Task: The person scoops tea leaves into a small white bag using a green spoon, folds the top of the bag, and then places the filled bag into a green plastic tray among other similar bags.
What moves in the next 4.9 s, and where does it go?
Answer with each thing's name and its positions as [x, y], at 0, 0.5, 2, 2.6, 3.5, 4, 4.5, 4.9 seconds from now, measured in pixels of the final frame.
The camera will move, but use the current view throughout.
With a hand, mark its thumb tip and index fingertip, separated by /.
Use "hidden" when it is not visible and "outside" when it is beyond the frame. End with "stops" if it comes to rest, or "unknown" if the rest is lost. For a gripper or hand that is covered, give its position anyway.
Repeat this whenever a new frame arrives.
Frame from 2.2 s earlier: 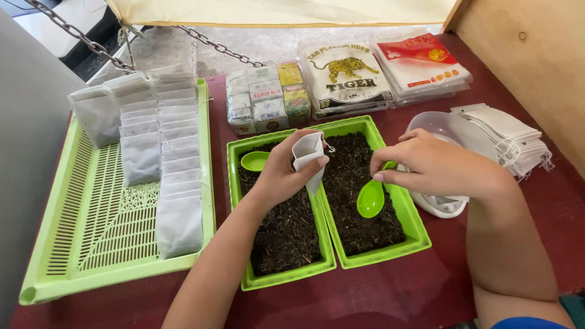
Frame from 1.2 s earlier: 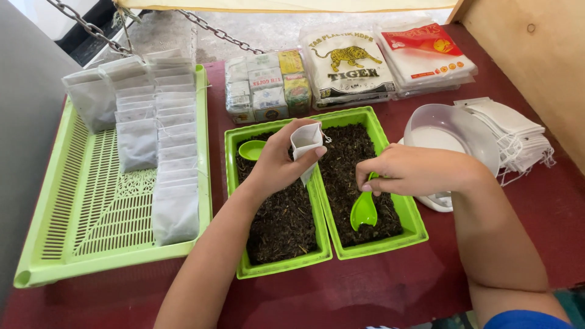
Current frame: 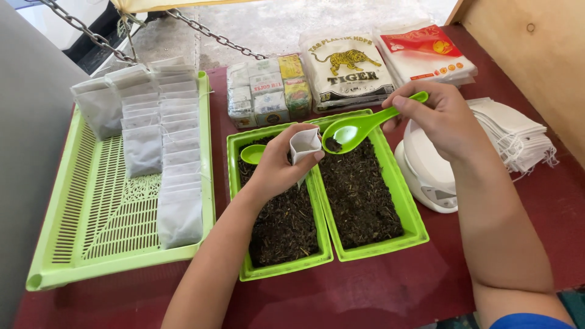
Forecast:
green plastic spoon: [361, 126] [345, 113] [334, 118] [343, 134] [337, 170] stops
small white drawstring tea bag: [305, 152] [308, 154] [309, 152] [294, 146] [324, 134] [329, 138] [329, 152] [332, 136]
left hand: [323, 154]/[319, 134] [322, 157]/[314, 147] [322, 156]/[323, 140] [296, 130]/[295, 120] [324, 153]/[321, 129] [320, 152]/[314, 141] [318, 153]/[319, 142] [316, 150]/[315, 133]
right hand: [391, 100]/[386, 107] [384, 105]/[375, 100] [365, 124]/[358, 113] [367, 111]/[364, 102] [326, 153]/[316, 140] [323, 162]/[313, 142] [322, 160]/[319, 152] [328, 152]/[322, 142]

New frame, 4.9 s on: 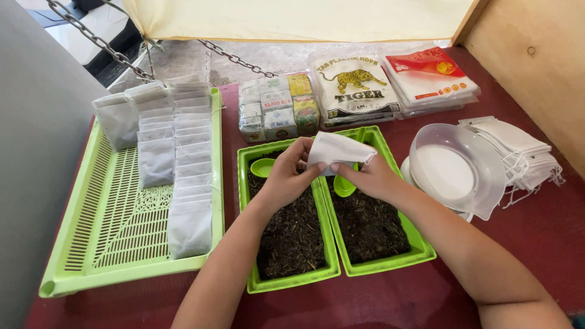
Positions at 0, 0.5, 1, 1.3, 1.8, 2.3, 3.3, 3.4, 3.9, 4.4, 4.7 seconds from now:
small white drawstring tea bag: [338, 152] [339, 145] [339, 147] [336, 140] [332, 146] [334, 147] [328, 148] [328, 148] [332, 150] [342, 157] [340, 166]
left hand: [323, 165]/[323, 149] [331, 168]/[328, 153] [328, 164]/[320, 165] [324, 160]/[316, 163] [328, 163]/[326, 157] [328, 164]/[325, 156] [328, 162]/[327, 150] [329, 162]/[326, 151] [323, 160]/[319, 155] stops

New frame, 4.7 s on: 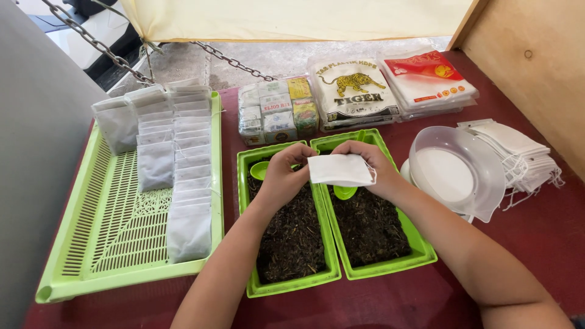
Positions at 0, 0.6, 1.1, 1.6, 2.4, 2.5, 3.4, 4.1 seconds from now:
small white drawstring tea bag: [340, 170] [331, 145] [326, 149] [321, 147] [324, 138] stops
left hand: [321, 160]/[321, 160] [319, 154]/[321, 164] [314, 152]/[313, 155] [302, 148]/[287, 149] [310, 157]/[310, 127] stops
right hand: [336, 168]/[333, 159] [343, 146]/[342, 168] [333, 161]/[330, 146] [340, 152]/[338, 144] [343, 153]/[341, 125] [344, 152]/[342, 124] [343, 154]/[343, 124] [335, 159]/[336, 124]

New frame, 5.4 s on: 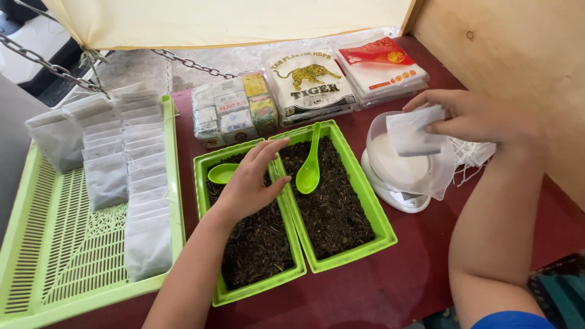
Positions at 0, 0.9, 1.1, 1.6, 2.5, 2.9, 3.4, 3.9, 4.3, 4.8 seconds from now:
small white drawstring tea bag: [414, 132] [411, 135] [413, 133] [421, 121] [418, 126] [415, 121] [415, 121] [415, 121] [415, 121] [409, 123]
left hand: [288, 178]/[289, 141] [317, 182]/[320, 155] [362, 161]/[365, 131] [407, 117]/[406, 115] [408, 120]/[406, 114] [406, 114]/[400, 98] [408, 110]/[402, 94] [403, 111]/[392, 91] [401, 113]/[390, 93] [397, 107]/[385, 99]
right hand: [431, 129]/[406, 115] [425, 128]/[412, 121] [426, 128]/[416, 123] [436, 117]/[431, 112] [431, 118]/[428, 110] [433, 109]/[441, 84] [448, 100]/[454, 81] [450, 100]/[455, 83] [444, 101]/[449, 84] [429, 109]/[432, 100]

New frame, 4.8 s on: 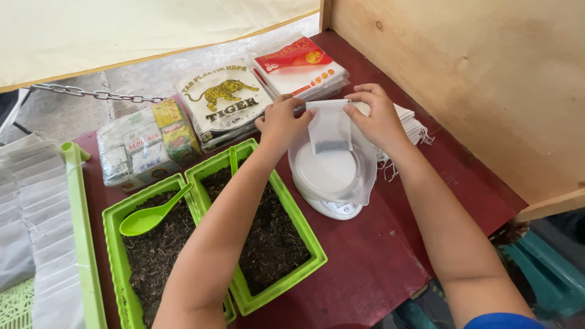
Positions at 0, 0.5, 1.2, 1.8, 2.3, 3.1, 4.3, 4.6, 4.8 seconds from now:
small white drawstring tea bag: [329, 126] [321, 119] [100, 234] outside outside [11, 269] stops
left hand: [314, 112]/[304, 104] [302, 115]/[301, 115] [64, 221]/[68, 216] outside outside outside [337, 129]/[335, 111] [359, 118]/[359, 112] [368, 120]/[372, 116]
right hand: [346, 109]/[347, 99] [345, 103]/[342, 99] [145, 199]/[144, 195] [14, 269]/[25, 263] [4, 260]/[18, 262] [26, 234]/[32, 226] [387, 102]/[386, 99] [378, 117]/[386, 109] [380, 117]/[389, 108]

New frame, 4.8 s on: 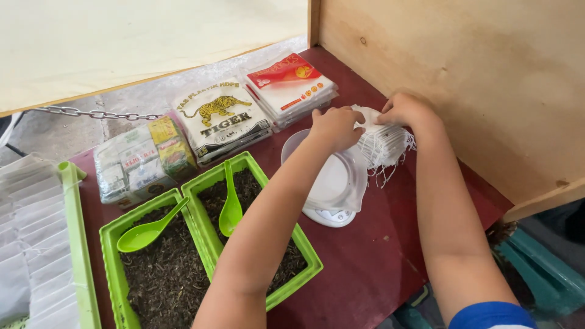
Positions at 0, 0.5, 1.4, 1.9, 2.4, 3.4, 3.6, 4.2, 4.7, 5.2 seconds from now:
small white drawstring tea bag: [373, 119] [377, 116] [292, 135] [181, 230] [171, 246] [178, 249] [176, 255] [181, 254] [183, 252] [179, 247]
left hand: [359, 129]/[363, 124] [357, 132]/[364, 124] [273, 135]/[272, 128] [179, 218]/[178, 218] [148, 236]/[153, 217] [162, 234]/[158, 237] [163, 237]/[155, 239] [165, 250]/[156, 252] [169, 250]/[162, 250] [157, 244]/[159, 246]
right hand: [371, 125]/[379, 117] [385, 108]/[384, 102] [306, 132]/[302, 116] [196, 211]/[184, 196] [194, 222]/[187, 217] [183, 229]/[181, 226] [201, 237]/[201, 234] [184, 250]/[191, 237] [190, 241]/[199, 233] [195, 233]/[203, 226]

